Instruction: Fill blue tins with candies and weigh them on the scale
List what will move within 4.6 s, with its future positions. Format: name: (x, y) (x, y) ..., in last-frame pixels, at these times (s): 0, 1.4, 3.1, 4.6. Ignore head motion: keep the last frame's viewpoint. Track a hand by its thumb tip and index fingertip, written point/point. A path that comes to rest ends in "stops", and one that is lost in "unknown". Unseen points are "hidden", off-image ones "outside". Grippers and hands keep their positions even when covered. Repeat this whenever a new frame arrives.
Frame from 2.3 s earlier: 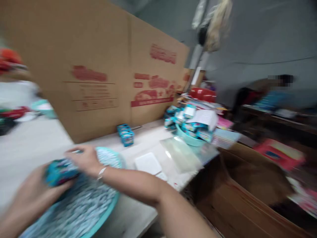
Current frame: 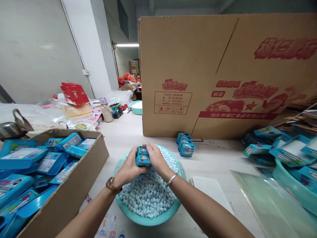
blue candy tin: (143, 152) (135, 161) (144, 154) (143, 151)
blue candy tin: (144, 161) (132, 175) (144, 162) (143, 160)
left hand: (148, 168)/(145, 149) (140, 184)/(129, 154) (145, 167)/(140, 149) (147, 167)/(144, 148)
right hand: (148, 141)/(142, 146) (157, 158)/(149, 149) (144, 141)/(143, 144) (151, 133)/(143, 142)

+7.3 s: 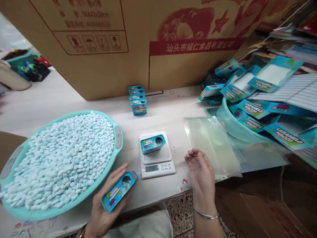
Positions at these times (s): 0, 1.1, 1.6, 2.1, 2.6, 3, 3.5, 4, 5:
blue candy tin: (153, 143) (153, 143) (153, 143) (161, 139) (172, 142) (161, 140) (159, 141) (159, 141) (142, 109)
blue candy tin: (119, 191) hidden (111, 188) stops
right hand: (199, 152)/(195, 151) (17, 217)/(39, 175) (170, 152)/(161, 144) (191, 137)/(179, 130) (188, 137)/(186, 136) (189, 143)/(190, 136) (214, 156)/(211, 157) (205, 150)/(202, 149) (204, 149)/(199, 152)

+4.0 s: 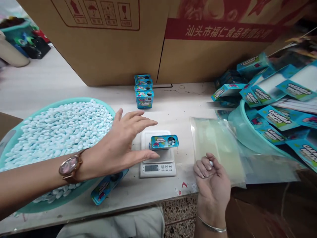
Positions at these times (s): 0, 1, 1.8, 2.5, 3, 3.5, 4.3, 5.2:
blue candy tin: (164, 142) (147, 103) (146, 105) stops
blue candy tin: (108, 186) (108, 186) (149, 171) (165, 141) (165, 141) (194, 150) (197, 160) (194, 157)
left hand: (157, 154)/(157, 125) (147, 114)/(145, 98) (144, 174)/(144, 167) (138, 153)/(135, 102) (153, 155)/(158, 122) (184, 152)/(185, 150) (192, 154)/(190, 154) (190, 153)/(189, 152)
right hand: (214, 158)/(210, 156) (214, 158)/(207, 160) (215, 187)/(211, 190) (218, 171)/(218, 177) (213, 162)/(214, 168) (202, 147)/(197, 143) (190, 141)/(188, 141) (188, 139)/(187, 140)

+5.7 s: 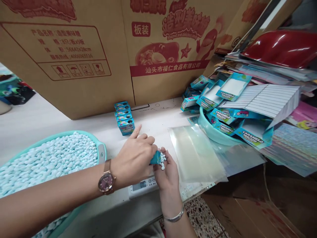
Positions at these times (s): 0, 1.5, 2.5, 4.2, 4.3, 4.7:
blue candy tin: (156, 158) (131, 134) stops
left hand: (152, 160)/(152, 157) (140, 166)/(139, 136) outside unknown
right hand: (164, 151)/(164, 149) (179, 144)/(174, 149) (51, 164)/(65, 163) unknown

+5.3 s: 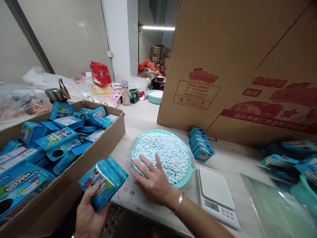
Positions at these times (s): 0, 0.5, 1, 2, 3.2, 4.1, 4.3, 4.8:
blue candy tin: (97, 183) (109, 169) (150, 146) (158, 141) (157, 136) (156, 137) (156, 137) (154, 148)
blue candy tin: (110, 180) (119, 167) (150, 153) (159, 147) (157, 141) (156, 144) (155, 143) (154, 153)
left hand: (100, 180)/(99, 171) (116, 164)/(113, 158) (142, 157)/(151, 143) (160, 151)/(156, 133) (158, 147)/(156, 131) (158, 148)/(155, 132) (160, 148)/(157, 133) (147, 154)/(155, 146)
right hand: (139, 183)/(130, 174) (138, 161)/(137, 157) (161, 147)/(159, 141) (170, 129)/(169, 130) (163, 124)/(162, 126) (164, 124)/(163, 125) (163, 124)/(162, 126) (166, 146)/(166, 140)

